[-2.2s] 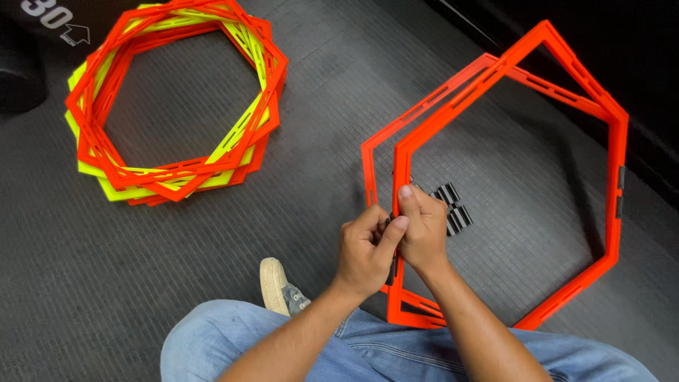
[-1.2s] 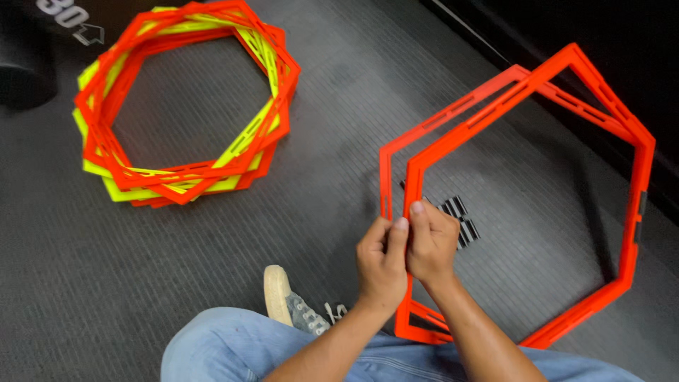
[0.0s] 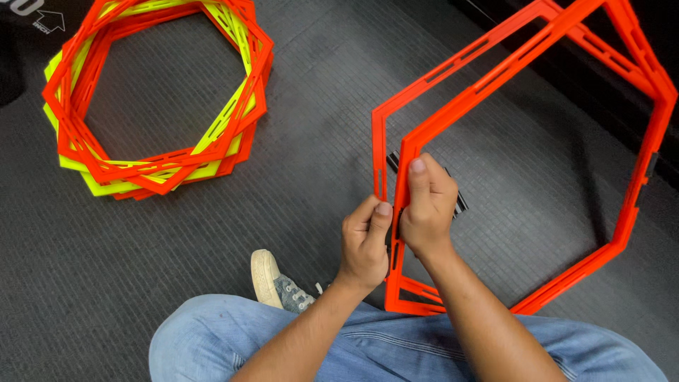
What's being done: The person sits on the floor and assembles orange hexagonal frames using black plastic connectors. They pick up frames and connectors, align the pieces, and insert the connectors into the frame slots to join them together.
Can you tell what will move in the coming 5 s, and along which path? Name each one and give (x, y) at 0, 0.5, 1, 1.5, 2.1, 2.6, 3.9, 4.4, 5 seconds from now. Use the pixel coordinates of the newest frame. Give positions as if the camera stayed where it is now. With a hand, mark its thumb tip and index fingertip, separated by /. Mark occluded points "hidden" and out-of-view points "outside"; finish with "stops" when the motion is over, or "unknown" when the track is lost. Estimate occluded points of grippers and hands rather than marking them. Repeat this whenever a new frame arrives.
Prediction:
orange hexagonal frame: (533, 159) (535, 155) (522, 157) (509, 165) (501, 166) (504, 167) (502, 165) (507, 164) (501, 168)
orange hexagonal frame: (515, 161) (515, 156) (502, 168) (489, 174) stops
black plastic connector: (646, 180) (643, 184) (628, 179) (613, 179) (607, 173) (612, 171) (610, 167) (611, 171) (621, 168)
left hand: (381, 203)/(387, 230) (387, 198)/(390, 227) (381, 195)/(394, 205) (391, 200)/(391, 216) (372, 202)/(387, 223) (401, 209)/(399, 218) (379, 198)/(383, 227) (396, 212)/(392, 226) (384, 199)/(390, 215)
right hand: (421, 160)/(409, 194) (431, 163)/(414, 193) (422, 154)/(410, 190) (420, 151)/(408, 183) (405, 160)/(394, 191) (399, 158)/(392, 190) (404, 159)/(398, 191) (410, 153)/(401, 186) (405, 163)/(383, 170)

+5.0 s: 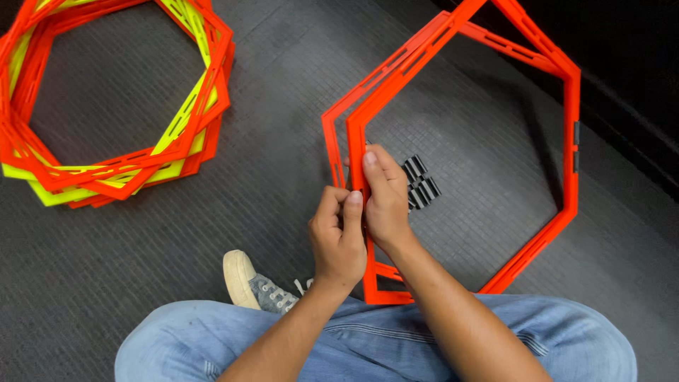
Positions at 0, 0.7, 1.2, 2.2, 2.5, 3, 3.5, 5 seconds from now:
orange hexagonal frame: (465, 154) (457, 151) (461, 150) (475, 156) (482, 157) (468, 153) (468, 160) (443, 160)
black plastic connector: (357, 234) (354, 227) hidden hidden hidden (362, 207) hidden (330, 241)
black plastic connector: (576, 147) (563, 144) (567, 140) hidden hidden hidden hidden (560, 122)
left hand: (351, 192)/(359, 208) (335, 182)/(351, 207) (331, 184)/(344, 211) (365, 191)/(356, 208) (361, 189)/(357, 205) (342, 180)/(349, 187) (348, 189)/(353, 200) (333, 184)/(336, 180)
right hand: (371, 153)/(351, 162) (360, 155)/(341, 162) (360, 151)/(342, 157) (380, 162)/(367, 178) (386, 161)/(367, 177) (380, 151)/(362, 173) (370, 151)/(366, 177) (322, 232)/(315, 222)

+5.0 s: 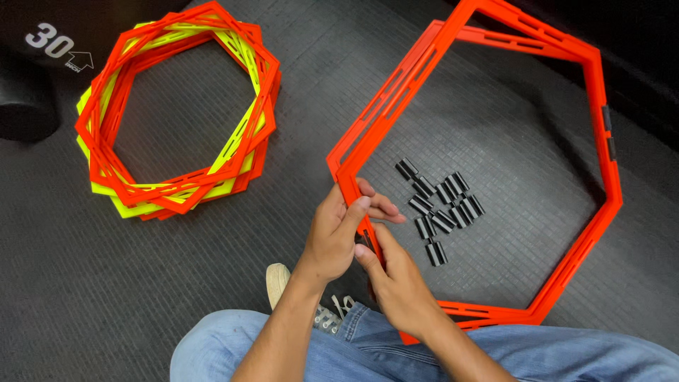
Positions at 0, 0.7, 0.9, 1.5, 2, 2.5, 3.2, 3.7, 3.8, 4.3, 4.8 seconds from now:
orange hexagonal frame: (480, 175) (487, 172) (485, 172) (471, 180) (470, 183) (466, 181) (452, 182) (444, 191) (442, 191) (417, 183) (373, 167)
orange hexagonal frame: (474, 175) (479, 172) (477, 174) (466, 184) (462, 194) (456, 196) (444, 199) (436, 206) (435, 209) (408, 196) (356, 181)
black plastic connector: (364, 255) (372, 251) (372, 254) (374, 263) (372, 248) (378, 250) (367, 259) (364, 247) (364, 247) (361, 260) (376, 284)
black plastic connector: (609, 134) (619, 130) (615, 130) (583, 134) (567, 138) (558, 142) (537, 135) (523, 138) (521, 138) (484, 121) (403, 102)
left hand: (367, 199)/(370, 195) (367, 203)/(370, 201) (369, 203)/(371, 202) (387, 237)/(375, 220) (368, 230)/(361, 214) (382, 233)/(379, 214) (359, 239)/(357, 233) (344, 213)/(364, 202) (346, 216)/(364, 202) (309, 171)/(332, 199) (339, 211)/(328, 239)
right hand: (356, 245)/(349, 236) (354, 244)/(343, 245) (353, 248)/(348, 252) (373, 238)/(366, 227) (380, 227)/(370, 216) (389, 230)/(372, 231) (378, 235)/(368, 232) (371, 244)/(369, 227) (371, 241)/(368, 229) (340, 256)/(358, 247) (356, 292)/(381, 272)

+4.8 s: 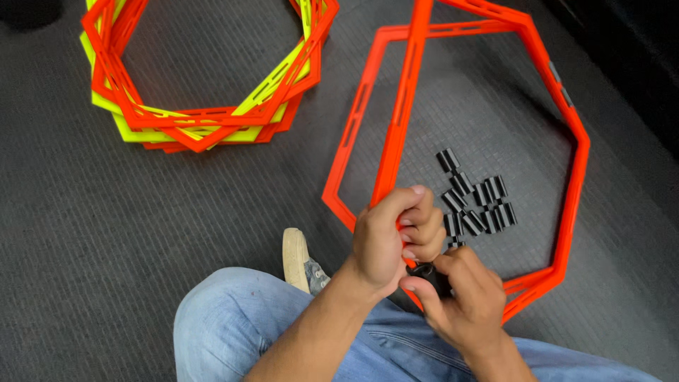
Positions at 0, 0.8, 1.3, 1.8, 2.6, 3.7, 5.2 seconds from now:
orange hexagonal frame: (483, 154) (488, 174) (488, 179) (490, 179) (490, 184) (496, 181) (479, 192)
orange hexagonal frame: (454, 164) (459, 165) (458, 165) (461, 165) (463, 166) (476, 180) (491, 200)
black plastic connector: (426, 279) (431, 294) (431, 295) hidden hidden hidden (463, 233)
black plastic connector: (560, 85) (570, 94) (565, 95) (567, 96) (575, 100) (572, 104) (585, 118)
left hand: (422, 195)/(401, 223) (439, 220)/(417, 245) (438, 218)/(415, 243) (440, 220)/(415, 242) (435, 219)/(419, 240) (429, 211)/(408, 227) (356, 185)/(343, 170)
right hand: (404, 284)/(430, 267) (414, 306)/(439, 302) (417, 305)/(438, 299) (417, 302)/(437, 297) (412, 296)/(435, 300) (408, 287)/(445, 301) (457, 237)/(463, 226)

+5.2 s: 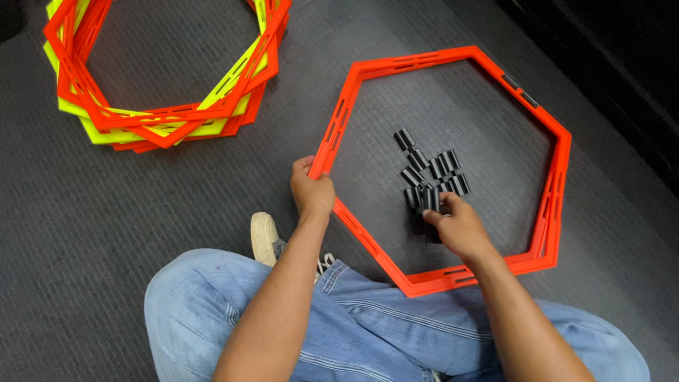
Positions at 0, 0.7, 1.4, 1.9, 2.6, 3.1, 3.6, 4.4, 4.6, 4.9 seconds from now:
orange hexagonal frame: (441, 170) (412, 151) (539, 49) outside (561, 289) (569, 294) (557, 305) (535, 285) (530, 273) (514, 261)
orange hexagonal frame: (440, 170) (424, 161) (412, 154) (311, 155) (220, 303) (221, 293) (236, 269) (274, 289) (262, 277) (262, 281)
black plastic connector: (430, 209) (433, 179) (433, 179) (433, 179) (433, 179) (433, 179) hidden hidden hidden hidden
black plastic connector: (520, 90) (524, 92) (495, 110) (472, 123) (395, 267) (392, 260) (415, 245) (425, 303) (418, 308) (420, 314)
left hand: (327, 173)/(314, 160) (293, 114)/(278, 108) (324, 190)/(300, 181) (166, 117)/(149, 95) (103, 253)/(81, 232) (100, 247)/(88, 226) (101, 221)/(85, 202) (428, 230)/(422, 240) (423, 234)/(412, 249) (421, 237)/(395, 260)
right hand: (423, 213)/(430, 203) (375, 271)/(372, 241) (625, 176)/(618, 163) outside (663, 363)/outside (389, 260)/(395, 259) (417, 242)/(407, 235) (434, 243)/(406, 252) (426, 243)/(409, 269) (422, 251)/(403, 282)

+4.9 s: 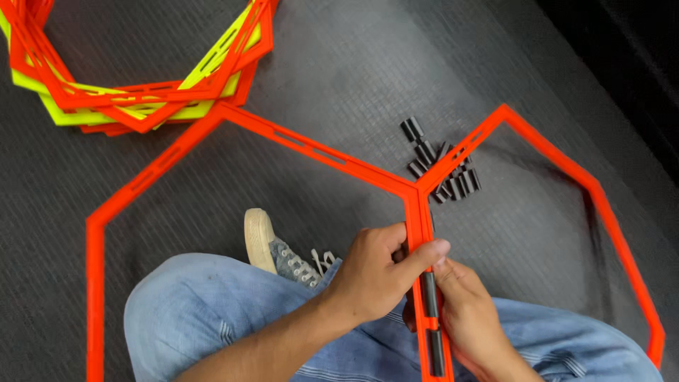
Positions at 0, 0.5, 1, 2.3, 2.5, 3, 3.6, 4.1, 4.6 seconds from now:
orange hexagonal frame: (539, 271) (552, 271) (579, 258) (546, 260) (554, 260) (570, 261) (570, 249) (570, 246) (564, 250)
orange hexagonal frame: (257, 286) (240, 282) (264, 274) (268, 282) (266, 280) (239, 279) (219, 278) (211, 274) (228, 275)
black plastic connector: (433, 324) (426, 315) (436, 335) (423, 323) (427, 323) (422, 313) (418, 309) stops
left hand: (442, 245)/(411, 269) (439, 241)/(404, 265) (446, 252)/(412, 277) (425, 248)/(404, 284) (428, 248)/(407, 284) (426, 233)/(399, 270) (418, 226)/(393, 268) stops
right hand: (435, 255)/(412, 287) (431, 253)/(413, 278) (437, 308)/(420, 286) (430, 286)/(412, 270) (434, 284)/(419, 270) (436, 246)/(435, 281) (445, 255)/(434, 280) (446, 256)/(430, 273) (450, 249)/(430, 263)

